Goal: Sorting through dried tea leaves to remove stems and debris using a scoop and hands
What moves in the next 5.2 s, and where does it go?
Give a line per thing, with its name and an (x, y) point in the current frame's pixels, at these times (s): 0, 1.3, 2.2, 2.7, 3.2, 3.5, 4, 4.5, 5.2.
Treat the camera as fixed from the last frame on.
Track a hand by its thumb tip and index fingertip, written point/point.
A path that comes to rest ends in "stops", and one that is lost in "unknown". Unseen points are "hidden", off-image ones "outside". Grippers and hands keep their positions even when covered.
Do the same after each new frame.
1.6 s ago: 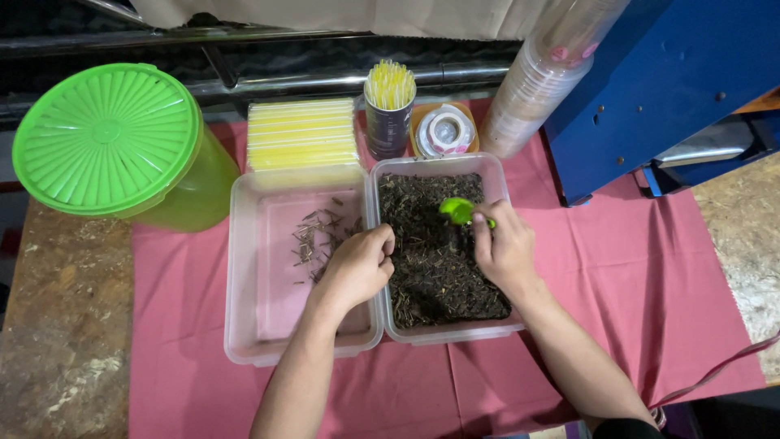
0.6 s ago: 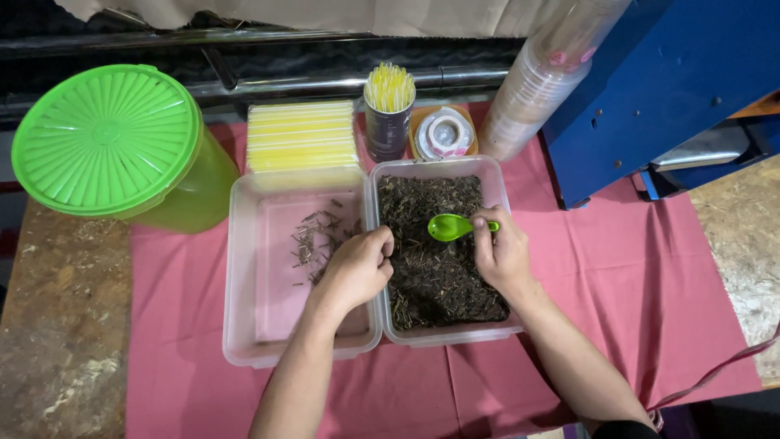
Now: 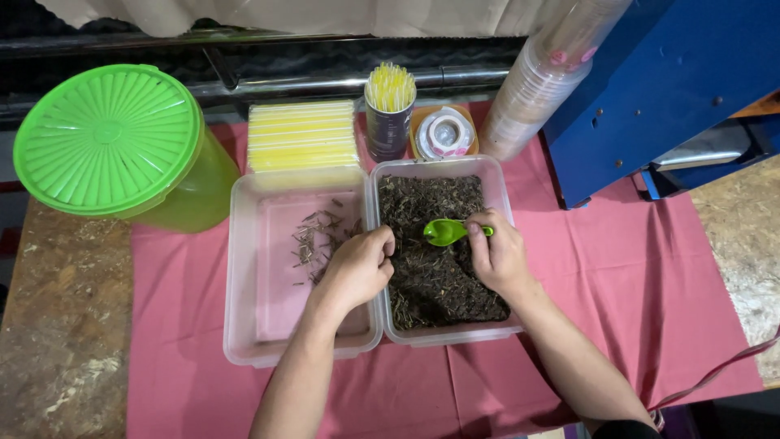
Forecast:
thin brown tea stem: hidden hidden hidden hidden (410, 242) (410, 244) (407, 242) (404, 238) (397, 228)
left hand: (385, 268)/(388, 259) (403, 273)/(411, 251) (406, 273)/(416, 243) (408, 258)/(402, 236) (404, 259)/(402, 250) (401, 255)/(401, 250) (398, 251)/(399, 261) (396, 244)/(390, 261) (393, 232)/(396, 242)
right hand: (474, 224)/(465, 226) (458, 237)/(454, 237) (480, 210)/(468, 218) (471, 220)/(463, 222) stops

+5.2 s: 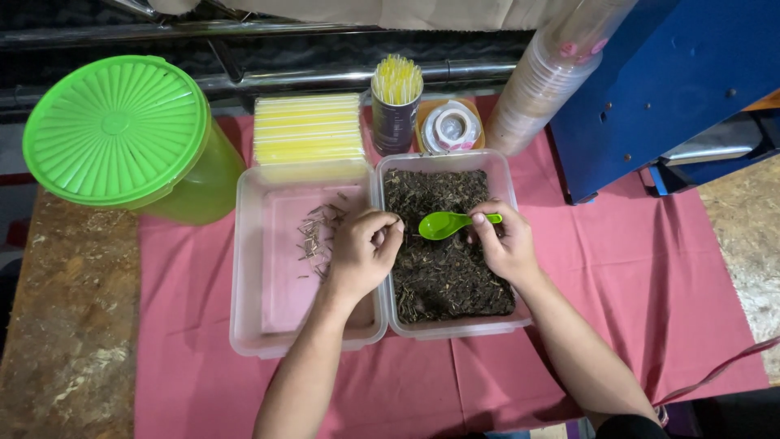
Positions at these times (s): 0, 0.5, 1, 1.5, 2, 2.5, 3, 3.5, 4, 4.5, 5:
thin brown tea stem: (403, 221) (395, 219) (386, 217) (380, 217) (374, 217) (366, 211) hidden hidden hidden hidden hidden
left hand: (399, 225)/(401, 235) (387, 225)/(384, 244) (385, 221)/(380, 239) (381, 224)/(371, 242) (375, 222)/(367, 239) (374, 220)/(367, 238) (351, 220)/(345, 234) (372, 239)/(366, 233) (393, 260)/(375, 255) (398, 243)/(400, 231) (402, 246)/(401, 238)

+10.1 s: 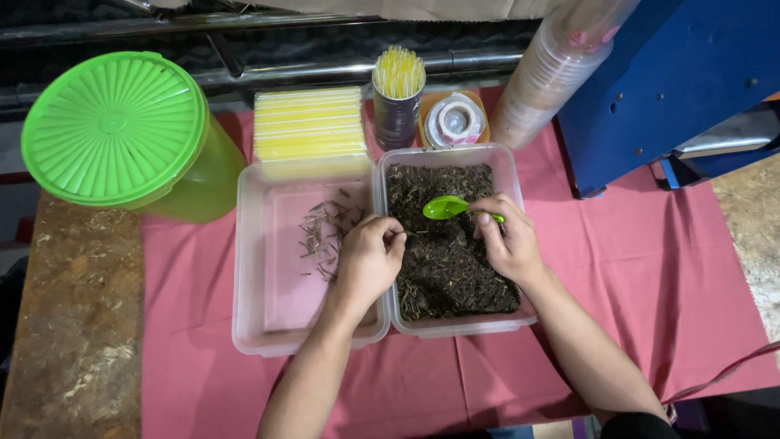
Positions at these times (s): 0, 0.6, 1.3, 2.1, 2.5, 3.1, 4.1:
green plastic scoop: (452, 207) (452, 208) (452, 208) (453, 207) (453, 207) (448, 217) (448, 246)
left hand: (402, 235)/(402, 232) (400, 238)/(401, 235) (403, 237)/(401, 234) (373, 241)/(369, 239) (375, 248)/(373, 242) (404, 251)/(396, 247) (397, 255)/(395, 250)
right hand: (486, 211)/(471, 208) (488, 211)/(472, 207) (487, 211)/(472, 207) (483, 210)/(470, 203) (485, 210)/(471, 205) (472, 222)/(463, 218) (467, 232)/(459, 234)

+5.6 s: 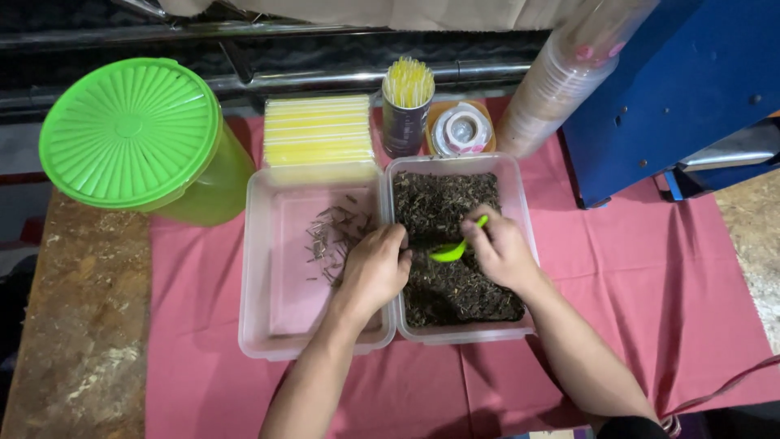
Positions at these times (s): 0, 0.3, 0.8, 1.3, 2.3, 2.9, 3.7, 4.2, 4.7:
green plastic scoop: (455, 250) (475, 241) (469, 219) (465, 233) (451, 228) (441, 237) (462, 195) (466, 193) (463, 199)
left hand: (407, 251)/(404, 249) (406, 253)/(404, 250) (410, 255)/(410, 242) (412, 258)/(419, 229) (422, 271)/(427, 236) (412, 242)/(411, 222) (410, 237)/(408, 235) stops
right hand: (466, 227)/(463, 231) (496, 209)/(491, 222) (490, 215)/(487, 214) (483, 224)/(480, 227) (467, 225)/(464, 221) (463, 240)/(458, 239) (492, 207)/(483, 204) (494, 202)/(484, 196) (483, 203)/(480, 201)

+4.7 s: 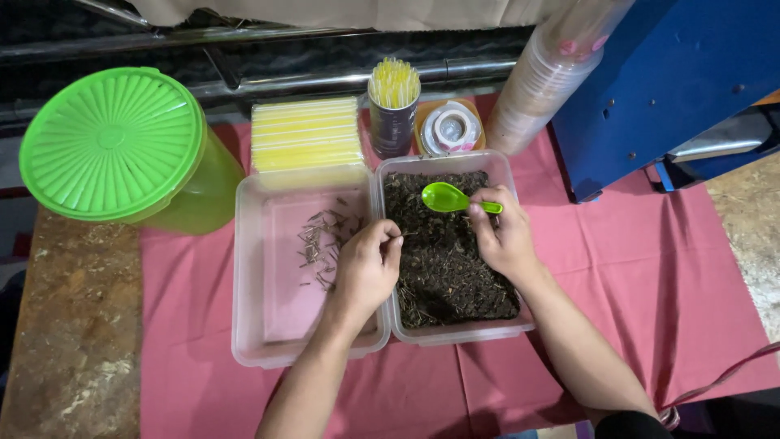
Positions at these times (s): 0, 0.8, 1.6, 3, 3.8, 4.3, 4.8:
green plastic scoop: (452, 199) (466, 186) (456, 206) (445, 201) (436, 213) (450, 194) (449, 224)
left hand: (401, 239)/(399, 234) (403, 239)/(399, 237) (356, 257)/(345, 252) (407, 267)/(396, 268) stops
right hand: (473, 202)/(470, 200) (500, 201)/(483, 192) (479, 203)/(470, 201) (460, 217)/(452, 211) (449, 224)/(440, 218) (461, 209)/(454, 201) (467, 221)/(459, 224)

